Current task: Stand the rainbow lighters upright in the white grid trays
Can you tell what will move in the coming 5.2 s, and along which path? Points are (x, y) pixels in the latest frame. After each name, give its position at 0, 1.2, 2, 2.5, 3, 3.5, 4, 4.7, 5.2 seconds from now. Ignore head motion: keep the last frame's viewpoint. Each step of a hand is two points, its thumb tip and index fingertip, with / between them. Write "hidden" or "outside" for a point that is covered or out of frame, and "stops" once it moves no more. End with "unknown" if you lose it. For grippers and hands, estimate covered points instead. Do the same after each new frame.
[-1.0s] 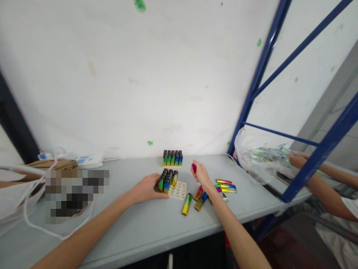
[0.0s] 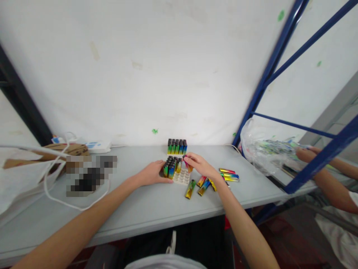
magenta and gold lighter: (188, 164) (178, 167) (178, 167) (178, 167) (178, 167) (178, 167) hidden hidden hidden
red and gold lighter: (201, 182) (201, 182) (203, 166) (195, 156) (196, 157) (184, 163) (180, 167) stops
green and gold lighter: (190, 189) (190, 189) (190, 189) (190, 189) (190, 189) (190, 189) (190, 189) (190, 189) (195, 178)
right hand: (184, 158)/(183, 162) (207, 166)/(207, 164) (202, 164)/(201, 162) (190, 153)/(190, 158) (190, 154)/(193, 163) (180, 162)/(184, 168) (177, 167)/(181, 171) (184, 174)/(190, 174) (193, 179)/(192, 172)

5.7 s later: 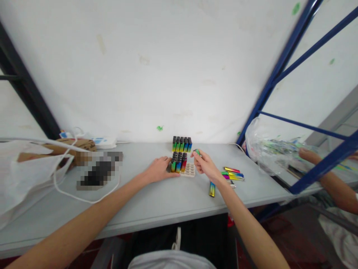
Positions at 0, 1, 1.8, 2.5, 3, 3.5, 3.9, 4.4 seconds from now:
green and gold lighter: (199, 155) (201, 156) (186, 168) (181, 170) stops
blue and gold lighter: (212, 189) (212, 189) (212, 189) (212, 189) (212, 189) (212, 189) (208, 187) (201, 162)
right hand: (192, 153)/(191, 158) (194, 153)/(198, 163) (185, 168)/(189, 173) (210, 163)/(210, 164) (226, 172)/(222, 164) (206, 166)/(204, 160) (203, 184)/(204, 180) (196, 159)/(193, 161)

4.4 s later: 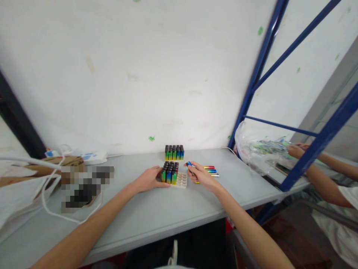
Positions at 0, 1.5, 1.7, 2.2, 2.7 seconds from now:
blue and gold lighter: (191, 169) (183, 170) stops
right hand: (187, 166)/(186, 168) (180, 167)/(184, 173) (179, 170)/(184, 174) (180, 174)/(182, 174) (197, 170)/(198, 171)

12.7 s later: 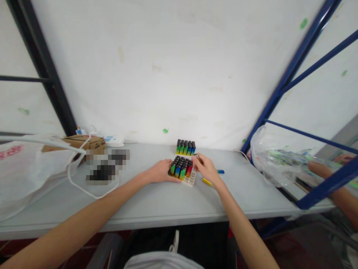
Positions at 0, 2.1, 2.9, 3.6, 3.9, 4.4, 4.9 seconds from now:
gold lighter: (199, 160) (188, 174) (188, 174) (188, 174) hidden hidden hidden
blue and gold lighter: (219, 172) (211, 156) (213, 159) (206, 159) (194, 176) (189, 176) (187, 175)
right hand: (193, 157)/(194, 165) (212, 151)/(208, 155) (208, 156)/(210, 163) (199, 158)/(201, 163) (191, 174)/(197, 179) (185, 177)/(192, 183) (213, 174)/(211, 171)

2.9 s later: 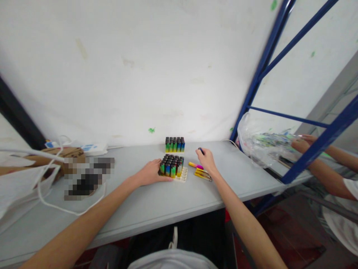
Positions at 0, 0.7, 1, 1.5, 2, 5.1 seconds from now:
blue and gold lighter: (202, 152) (194, 153) (184, 172) (180, 172) stops
magenta and gold lighter: (196, 166) (196, 166) (196, 166) (196, 166) (196, 166) (187, 160)
right hand: (197, 149)/(200, 157) (186, 153)/(189, 158) (180, 171)/(187, 175) (176, 174)/(183, 179) (204, 166)/(202, 164) (186, 160)/(187, 165)

